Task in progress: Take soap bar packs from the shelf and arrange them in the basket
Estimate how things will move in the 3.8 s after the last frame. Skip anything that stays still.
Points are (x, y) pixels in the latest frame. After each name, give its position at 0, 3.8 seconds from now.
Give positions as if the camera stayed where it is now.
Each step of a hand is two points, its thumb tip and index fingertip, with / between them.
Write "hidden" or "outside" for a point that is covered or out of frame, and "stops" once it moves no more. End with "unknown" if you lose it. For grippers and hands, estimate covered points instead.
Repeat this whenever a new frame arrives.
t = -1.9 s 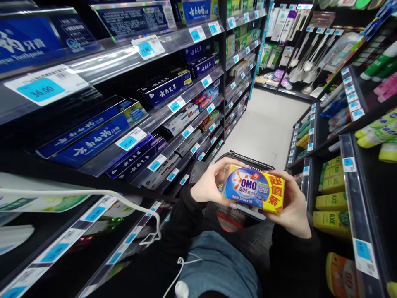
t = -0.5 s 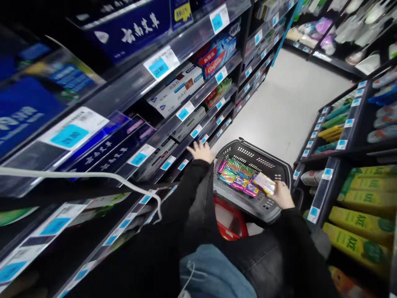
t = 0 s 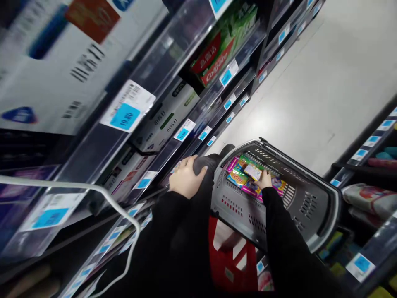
yellow and blue OMO soap pack: (253, 172) (279, 208)
left hand: (203, 167)/(197, 157) (294, 197)/(281, 186)
right hand: (255, 182)/(260, 173) (282, 217)/(286, 214)

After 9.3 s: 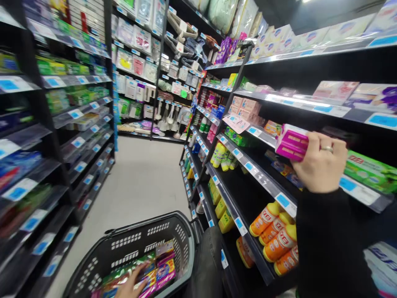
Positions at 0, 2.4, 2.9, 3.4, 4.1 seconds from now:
pink and green soap pack: (293, 143) hidden hidden (60, 292) (67, 288)
right hand: (294, 154)/(303, 134) outside outside outside outside

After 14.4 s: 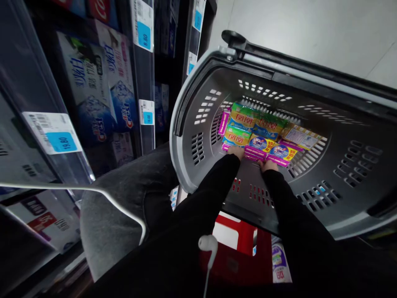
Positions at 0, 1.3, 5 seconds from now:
left hand: (246, 154)/(242, 152) (258, 123)/(265, 113) unknown
right hand: (259, 160)/(263, 165) (277, 120)/(275, 119) unknown

